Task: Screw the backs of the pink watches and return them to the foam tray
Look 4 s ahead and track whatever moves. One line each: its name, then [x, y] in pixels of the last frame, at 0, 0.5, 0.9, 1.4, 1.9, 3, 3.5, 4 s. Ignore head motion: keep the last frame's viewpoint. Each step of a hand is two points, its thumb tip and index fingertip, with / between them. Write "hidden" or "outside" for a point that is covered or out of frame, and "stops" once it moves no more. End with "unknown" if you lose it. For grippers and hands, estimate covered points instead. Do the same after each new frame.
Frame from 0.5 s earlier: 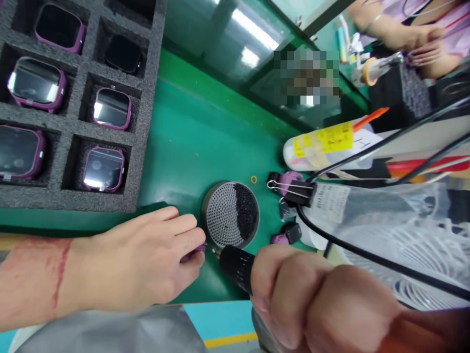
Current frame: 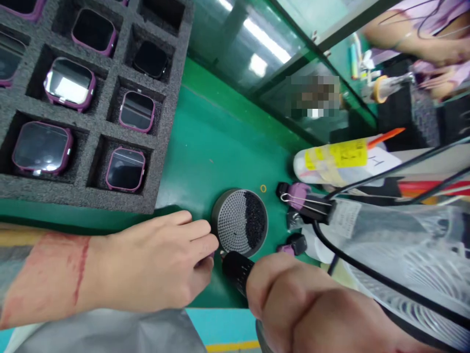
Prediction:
orange and black electric screwdriver: hidden outside outside [433, 329] [418, 323] hidden hidden outside
pink smartwatch body: [205, 259] [203, 262] [195, 252] [198, 254] [200, 255] [204, 260] [201, 264] [198, 267]
left hand: [196, 265]/[189, 266] [194, 271]/[193, 273] [199, 277]/[203, 268] [203, 268]/[201, 262] [203, 264]/[204, 260] [200, 268]/[191, 269] [205, 265]/[191, 267] [192, 283]/[183, 283]

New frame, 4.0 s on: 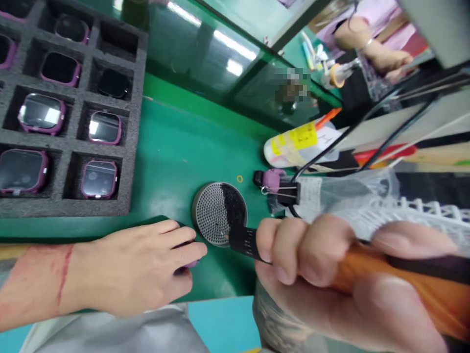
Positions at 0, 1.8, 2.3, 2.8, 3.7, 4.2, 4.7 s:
orange and black electric screwdriver: [352, 268] hidden hidden [297, 258] [372, 282] [446, 305] [422, 296]
pink smartwatch body: [188, 263] hidden [199, 246] [60, 45] [118, 43] stops
pink smartwatch body: hidden hidden outside outside outside [52, 224] [186, 272]
left hand: [181, 277]/[173, 279] [192, 255]/[178, 263] [190, 241]/[187, 260] [89, 24]/[78, 34] outside unknown

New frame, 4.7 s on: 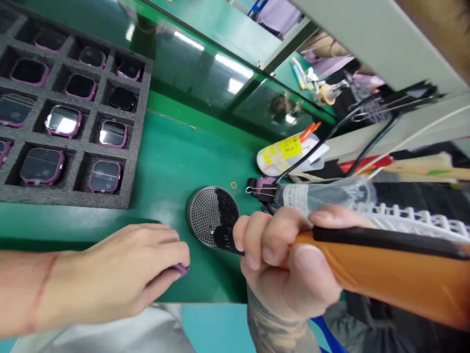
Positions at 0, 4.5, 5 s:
left hand: [171, 259]/[170, 271] [184, 257]/[166, 270] [183, 267]/[164, 276]

